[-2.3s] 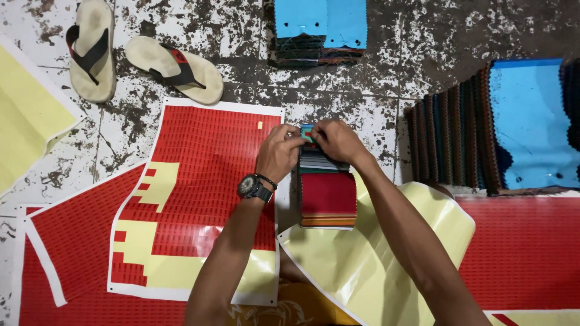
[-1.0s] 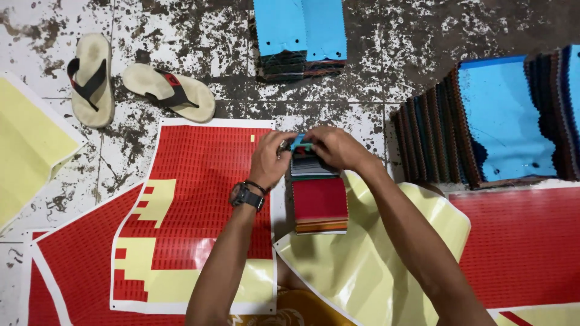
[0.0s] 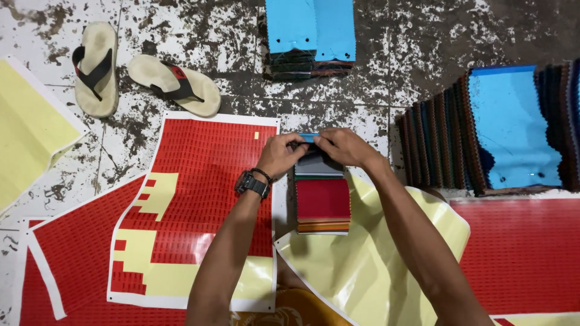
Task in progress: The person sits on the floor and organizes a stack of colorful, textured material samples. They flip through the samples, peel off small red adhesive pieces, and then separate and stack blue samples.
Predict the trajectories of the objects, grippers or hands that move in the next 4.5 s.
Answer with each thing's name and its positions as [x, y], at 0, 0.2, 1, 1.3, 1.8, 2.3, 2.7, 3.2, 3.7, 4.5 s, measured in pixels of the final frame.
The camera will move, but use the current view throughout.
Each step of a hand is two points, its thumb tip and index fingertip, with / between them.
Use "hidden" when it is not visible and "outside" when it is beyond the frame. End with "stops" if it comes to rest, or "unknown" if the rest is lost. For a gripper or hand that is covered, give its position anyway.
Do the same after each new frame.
blue-covered fabric swatch bundle with red label: [322, 184] [322, 184] [322, 182] [322, 182] [321, 183] [321, 198] [325, 205] [325, 213] [314, 175] [319, 184]
left hand: [306, 152]/[307, 147] [305, 151]/[307, 148] [294, 169]/[301, 131] [301, 156]/[301, 129] [296, 164]/[288, 137] [312, 184]/[321, 168] [316, 201]/[322, 182] [314, 210]/[322, 194] [287, 122]/[303, 117] [310, 163]/[309, 131]
right hand: [317, 142]/[319, 148] [315, 171]/[317, 153] [323, 142]/[312, 130] [337, 171]/[304, 130] [319, 153]/[316, 133] [327, 190]/[337, 171] [329, 220]/[325, 217] [333, 227]/[331, 233] [355, 157]/[331, 146] [330, 178]/[328, 151]

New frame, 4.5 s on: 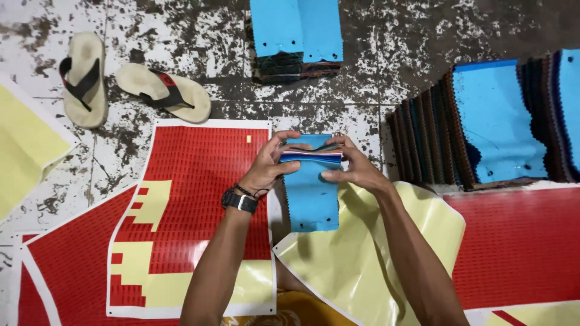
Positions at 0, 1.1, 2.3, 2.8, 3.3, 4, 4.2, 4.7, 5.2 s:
blue-covered fabric swatch bundle with red label: [311, 186] [346, 123] [329, 8] [326, 11] [325, 13] stops
blue-covered fabric swatch bundle: [313, 141] [313, 141] [313, 141] [313, 141] [313, 141] [310, 173] [312, 174] [310, 178] [307, 179]
left hand: [301, 166]/[298, 134] [332, 171]/[319, 143] [330, 42]/[317, 61] [327, 45]/[309, 66] [329, 50]/[312, 65] [291, 157]/[281, 148] [296, 160]/[284, 146] [300, 169]/[281, 149] [294, 174]/[279, 154]
right hand: [322, 179]/[319, 153] [380, 87]/[378, 80] outside outside outside [331, 137]/[333, 139] [321, 157]/[334, 147] [319, 161]/[333, 147] [316, 161]/[330, 148]

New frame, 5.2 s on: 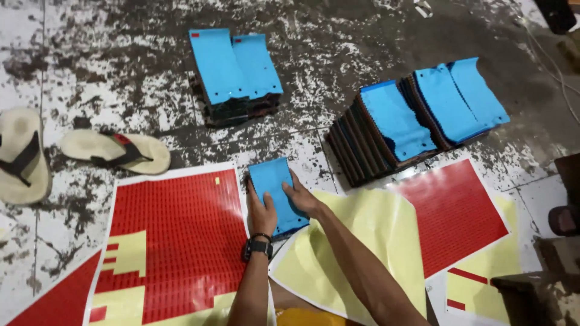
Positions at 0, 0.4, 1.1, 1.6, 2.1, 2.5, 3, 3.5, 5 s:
blue-covered fabric swatch bundle: [277, 197] [279, 200] [290, 181] [290, 181] [290, 181] [290, 181] [290, 181] [290, 181] hidden
blue-covered fabric swatch bundle: [396, 121] [396, 121] [383, 120] [379, 127] [388, 130] [378, 132] [386, 127] [390, 118] [284, 195]
left hand: [268, 192]/[249, 181] [268, 194]/[246, 184] [402, 137]/[375, 135] [386, 148]/[353, 138] [395, 151]/[376, 147] [397, 152]/[357, 143] [372, 145]/[353, 143] [367, 132]/[359, 140] [292, 224]/[275, 218]
right hand: [282, 180]/[289, 169] [283, 182]/[289, 171] [418, 161]/[427, 152] [419, 174]/[422, 161] [424, 156]/[430, 134] [382, 121]/[391, 107] [432, 131]/[428, 124] [439, 135]/[412, 150] [274, 158]/[273, 167]

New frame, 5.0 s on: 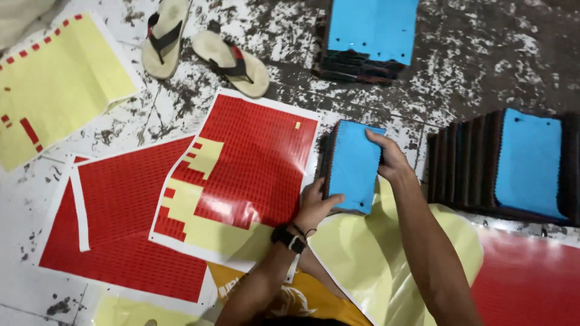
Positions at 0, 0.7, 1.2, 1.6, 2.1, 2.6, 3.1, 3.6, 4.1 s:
blue-covered fabric swatch bundle: [354, 167] [359, 160] [393, 166] [457, 174] stops
left hand: [347, 197]/[334, 184] [338, 193]/[324, 171] [367, 141]/[349, 134] [396, 159]/[404, 148] [511, 193]/[485, 165] [521, 125]/[501, 104] [516, 124]/[510, 113] [528, 118]/[512, 110] [534, 129]/[515, 114]
right hand: [364, 126]/[357, 135] [372, 122]/[384, 115] [390, 134]/[379, 134] [443, 179]/[448, 168] [557, 214]/[567, 206] [556, 213]/[567, 206] [532, 204]/[540, 212] [527, 205]/[538, 211] [523, 208]/[535, 207]

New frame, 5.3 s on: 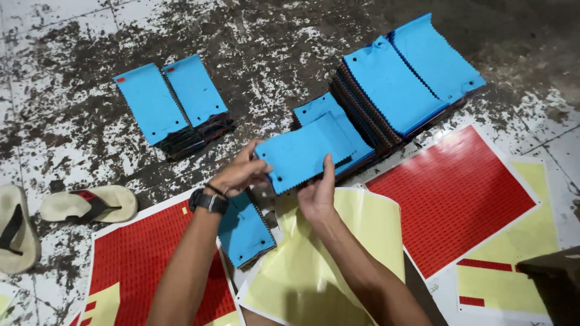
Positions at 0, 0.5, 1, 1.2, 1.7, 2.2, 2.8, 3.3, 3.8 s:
blue-covered fabric swatch bundle: [304, 154] [302, 171] [273, 216] [241, 223] [234, 222] [235, 221] [230, 215] [230, 223] [233, 220]
left hand: [267, 171]/[270, 147] [282, 181]/[281, 163] [270, 229]/[249, 202] [235, 242]/[213, 216] [213, 244]/[197, 222] [217, 247]/[198, 223] [217, 242]/[197, 223] [192, 226]/[189, 208] [211, 215]/[200, 203]
right hand: [329, 132]/[315, 164] [325, 149]/[309, 154] [258, 171]/[279, 163] [225, 184]/[238, 177] [231, 186]/[234, 186] [239, 182]/[239, 179] [224, 180]/[236, 173] [239, 180]/[238, 164] [234, 181]/[233, 162]

